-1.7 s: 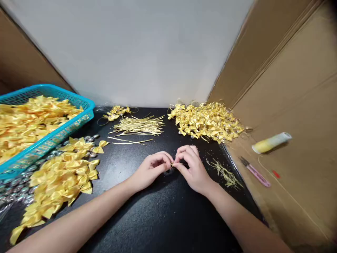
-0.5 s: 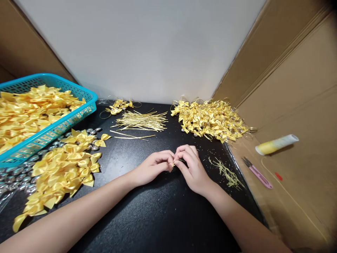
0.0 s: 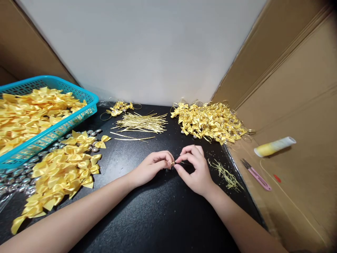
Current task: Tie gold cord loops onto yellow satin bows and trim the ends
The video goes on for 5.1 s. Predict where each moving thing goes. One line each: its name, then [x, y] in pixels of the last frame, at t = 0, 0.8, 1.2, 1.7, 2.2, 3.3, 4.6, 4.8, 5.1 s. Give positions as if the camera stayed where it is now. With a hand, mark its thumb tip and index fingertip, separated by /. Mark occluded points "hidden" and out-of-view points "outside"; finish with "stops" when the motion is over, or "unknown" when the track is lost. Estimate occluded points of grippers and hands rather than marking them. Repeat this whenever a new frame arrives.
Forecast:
gold cord: [173, 163] [176, 162] [176, 160] [175, 162] [177, 159] [176, 162] [171, 169] stops
left hand: [171, 164]/[168, 171] [173, 160]/[172, 168] [173, 159]/[173, 164] [174, 161]/[177, 164] [174, 161]/[175, 164] [174, 164]/[174, 169] [178, 162]/[173, 168] stops
right hand: [178, 163]/[178, 164] [180, 159]/[181, 163] [173, 170]/[175, 155] [179, 160]/[179, 157] [179, 160]/[180, 156] [178, 161]/[179, 159] [177, 164]/[176, 161] [176, 166]/[176, 162] [175, 167]/[174, 164]

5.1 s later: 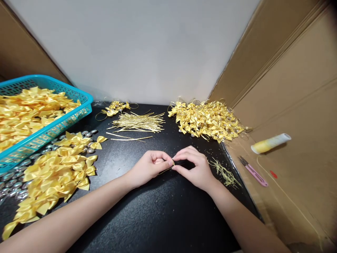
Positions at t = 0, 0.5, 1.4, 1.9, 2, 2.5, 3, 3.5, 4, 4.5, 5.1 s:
gold cord: [168, 169] [168, 170] [169, 168] [169, 169] [169, 168] [169, 168] [170, 167] [170, 167] [171, 166] [175, 162] [175, 171]
left hand: [175, 162]/[170, 168] [176, 163]/[170, 170] [175, 161]/[169, 166] [175, 161]/[168, 167] [175, 160]/[168, 166] [175, 160]/[168, 167] [176, 161]/[167, 166] [172, 157]/[165, 163] [172, 158]/[166, 163] [174, 163]/[176, 156] [214, 171]/[209, 179]
right hand: [173, 166]/[172, 163] [172, 167]/[169, 161] [176, 161]/[177, 164] [179, 159]/[178, 163] [179, 159]/[179, 163] [182, 158]/[181, 162] [182, 157]/[183, 162] [192, 148]/[190, 148] [180, 159]/[178, 162] [184, 157]/[183, 162] [230, 166]/[230, 161]

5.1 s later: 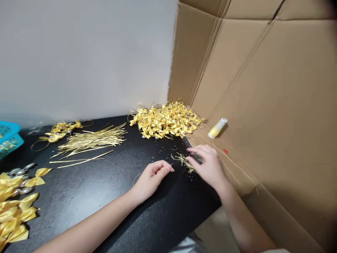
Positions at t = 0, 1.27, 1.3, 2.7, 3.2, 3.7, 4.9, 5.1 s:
gold cord: [136, 179] [148, 177] stops
left hand: [172, 166]/[172, 174] [186, 163]/[188, 170] stops
right hand: [188, 157]/[187, 152] [202, 163]/[194, 164] [199, 164]/[191, 167] [193, 167]/[191, 173] [193, 166]/[192, 174] [193, 166]/[193, 174] [193, 167]/[194, 176] [201, 163]/[197, 168]

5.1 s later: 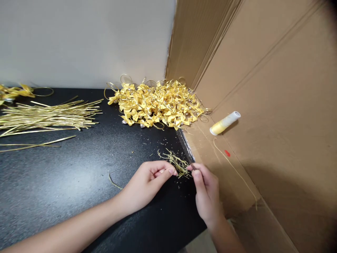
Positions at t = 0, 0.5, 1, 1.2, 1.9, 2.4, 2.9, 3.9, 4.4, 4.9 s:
gold cord: [114, 183] [110, 187] [76, 207] [68, 224] outside [77, 245] [85, 229] [84, 230] [84, 235] [80, 239]
pink thread snips: [194, 169] [208, 164] [201, 176] stops
yellow satin bow: hidden hidden outside outside outside outside [36, 192] [15, 201] [17, 197] [5, 207]
left hand: [176, 170]/[176, 180] [174, 174]/[176, 182] outside outside outside outside [83, 178]/[93, 168] [77, 185]/[89, 171] [71, 187]/[88, 166] [68, 197]/[85, 173]
right hand: [195, 170]/[187, 173] [204, 160]/[208, 155] [85, 188]/[86, 193] [69, 163]/[73, 164] [67, 195]/[91, 194] [78, 187]/[100, 193] [103, 170]/[101, 174] [104, 175]/[106, 177] [101, 181]/[98, 187] [98, 183]/[95, 190]

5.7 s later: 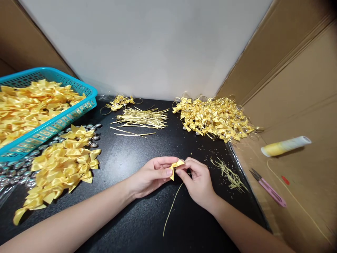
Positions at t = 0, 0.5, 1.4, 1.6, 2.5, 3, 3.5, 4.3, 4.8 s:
gold cord: [172, 204] [172, 205] [173, 202] [173, 201] [202, 160] [189, 162] [177, 177] [173, 162] [174, 163]
yellow satin bow: [176, 167] [177, 170] [175, 169] [178, 168] [174, 164] [162, 153] stops
left hand: [173, 174]/[177, 161] [176, 176]/[179, 163] [181, 177]/[185, 163] [181, 177]/[185, 163] [176, 173]/[181, 160] [159, 158]/[170, 147] [137, 133]/[137, 137] [134, 147]/[133, 147] [94, 127]/[98, 125]
right hand: [177, 169]/[177, 176] [176, 170]/[179, 178] [181, 164]/[179, 169] [185, 165]/[183, 170] [243, 151]/[242, 154] [216, 161]/[218, 160] [184, 163]/[186, 162] [173, 179]/[172, 186] [171, 183]/[171, 189]

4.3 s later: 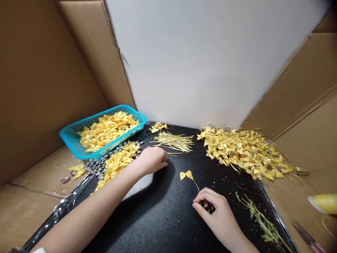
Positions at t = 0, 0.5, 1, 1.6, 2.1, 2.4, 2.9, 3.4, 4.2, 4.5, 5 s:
gold cord: [197, 186] [197, 187] [197, 187] [199, 205] [202, 208] [203, 209] [194, 196] [195, 180] [204, 194] [198, 197] [199, 201]
yellow satin bow: [186, 175] [186, 175] [186, 175] hidden hidden hidden [185, 177] [191, 189] [189, 188] [196, 181] [198, 184]
small silver bell: [141, 143] hidden hidden [195, 175] [201, 185] [201, 190] [192, 202] [195, 194] [190, 194] [193, 193] [195, 193]
left hand: [165, 163]/[164, 164] [141, 143]/[143, 142] [142, 143]/[142, 145] [196, 173]/[194, 170] [200, 186]/[196, 178] [201, 188]/[199, 183] [200, 185]/[200, 189] [197, 175]/[197, 178] [187, 187]/[184, 189] [197, 186]/[195, 184] [201, 189]/[194, 188]
right hand: [195, 203]/[195, 210] [193, 207]/[193, 214] [194, 204]/[194, 210] [198, 194]/[200, 198] [198, 194]/[200, 198] [197, 197]/[200, 200] [194, 198]/[195, 193] [201, 195]/[200, 187] [218, 186]/[213, 183] [204, 194]/[206, 194] [203, 194]/[209, 201]

